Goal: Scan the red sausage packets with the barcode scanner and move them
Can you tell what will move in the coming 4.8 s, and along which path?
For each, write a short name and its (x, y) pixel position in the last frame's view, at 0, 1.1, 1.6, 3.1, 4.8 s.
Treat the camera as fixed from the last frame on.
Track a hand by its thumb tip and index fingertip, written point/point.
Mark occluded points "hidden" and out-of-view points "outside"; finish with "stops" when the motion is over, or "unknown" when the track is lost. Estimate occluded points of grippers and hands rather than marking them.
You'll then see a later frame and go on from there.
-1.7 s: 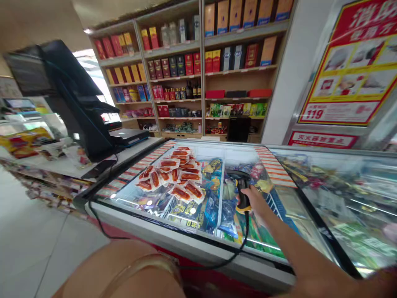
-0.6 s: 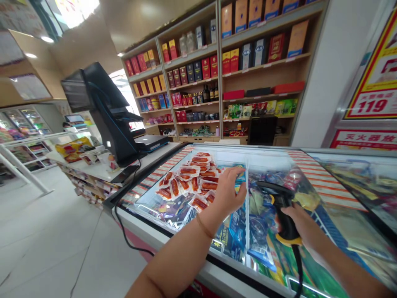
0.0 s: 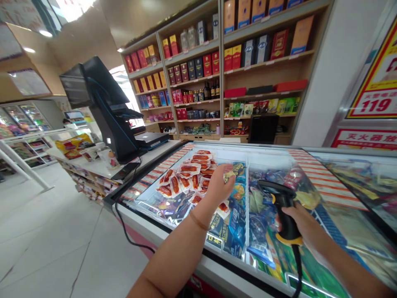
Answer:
black and yellow barcode scanner: (283, 209) (298, 201) (302, 201) (298, 210) outside
red sausage packet: hidden (227, 211) (258, 213) (261, 162) (359, 181)
left hand: (233, 176)/(233, 168) (228, 207)/(218, 193) (244, 199)/(241, 200) (248, 163)/(249, 164) (328, 176)/(325, 179)
right hand: (279, 208)/(281, 208) (291, 200)/(292, 202) (296, 200)/(290, 199) (287, 202)/(287, 203) outside

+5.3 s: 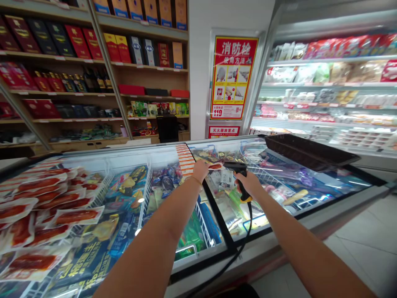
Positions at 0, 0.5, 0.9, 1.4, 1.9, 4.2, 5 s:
black and yellow barcode scanner: (241, 179) (193, 183) (175, 193) (178, 194) (168, 202) (197, 187) (177, 193)
red sausage packet: (78, 217) (78, 217) (78, 217) (136, 185) (142, 180) (220, 173) (220, 173)
red sausage packet: (30, 262) (30, 262) (30, 262) (30, 262) (30, 262) hidden (122, 216)
right hand: (234, 176)/(236, 176) (185, 180)/(189, 180) (166, 191)/(171, 190) (170, 192)/(173, 190) (160, 202)/(164, 198) (189, 184)/(193, 185) (170, 189)/(174, 190)

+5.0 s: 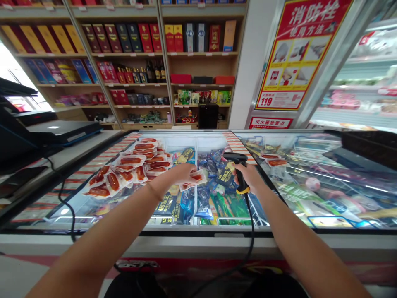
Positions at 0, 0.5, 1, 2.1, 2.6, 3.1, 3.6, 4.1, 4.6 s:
black and yellow barcode scanner: (239, 170) (236, 172) (233, 175) (242, 171) (316, 170) (307, 167) (255, 160) (229, 169) (230, 169)
red sausage packet: (195, 177) (210, 165) (206, 155) (210, 152) (264, 148) (267, 153) stops
left hand: (195, 184)/(194, 179) (201, 158)/(197, 159) (198, 155)/(199, 155) (203, 153)/(204, 152) (256, 146)/(257, 147) (255, 148)/(257, 149) (205, 149)/(205, 145) (142, 142)/(129, 145) (143, 139)/(142, 142)
right hand: (233, 165)/(236, 167) (229, 168)/(232, 170) (226, 173)/(228, 172) (235, 167)/(238, 169) (306, 165)/(311, 167) (297, 163)/(301, 165) (246, 156)/(250, 158) (222, 165)/(225, 166) (224, 165)/(226, 166)

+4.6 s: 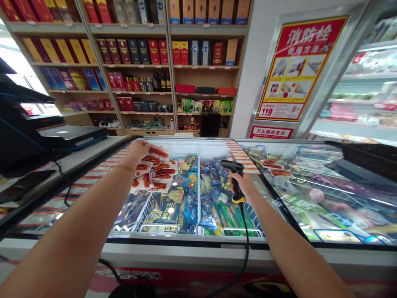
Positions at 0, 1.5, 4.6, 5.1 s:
red sausage packet: (158, 152) (211, 157) (276, 167) (276, 167)
red sausage packet: hidden hidden (173, 142) (208, 160)
left hand: (150, 145)/(149, 148) (201, 158)/(200, 159) (165, 140)/(164, 142) (200, 162)/(199, 159)
right hand: (230, 173)/(232, 174) (226, 183)/(228, 183) (230, 173)/(234, 176) (234, 173)/(236, 175)

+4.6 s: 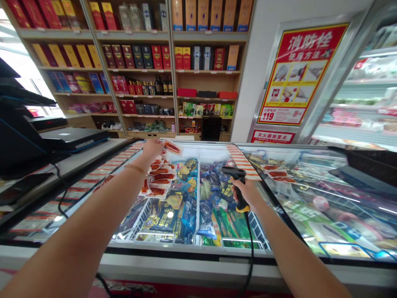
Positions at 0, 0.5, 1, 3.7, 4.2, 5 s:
black and yellow barcode scanner: (239, 185) (242, 184) (229, 191) (237, 183) (240, 183) (233, 185)
red sausage packet: (172, 147) (206, 165) (206, 163) (273, 169) stops
left hand: (164, 145)/(163, 146) (199, 167)/(198, 164) (200, 162)/(195, 166) unknown
right hand: (230, 179)/(234, 183) (234, 180)/(236, 181) (223, 193)/(225, 192) (230, 179)/(233, 180) (232, 180)/(234, 179) (228, 186)/(230, 186)

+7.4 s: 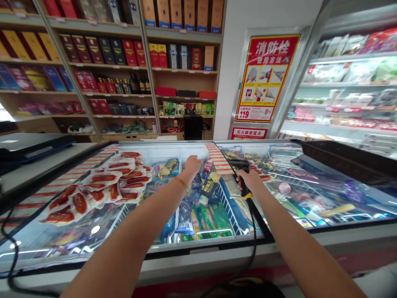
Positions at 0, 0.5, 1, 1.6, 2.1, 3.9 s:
black and yellow barcode scanner: (242, 175) (208, 179) (208, 180) (203, 183) (198, 186) (259, 176)
red sausage packet: hidden hidden (124, 162) (174, 159) (179, 163) hidden
left hand: (202, 161)/(199, 157) (121, 161)/(119, 159) (117, 155)/(115, 159) (167, 161)/(169, 162) (171, 164)/(173, 165) (213, 157)/(214, 154)
right hand: (236, 172)/(239, 174) (201, 177)/(204, 177) (201, 178)/(203, 178) (198, 186)/(201, 185) (193, 191)/(196, 190) (251, 173)/(254, 176)

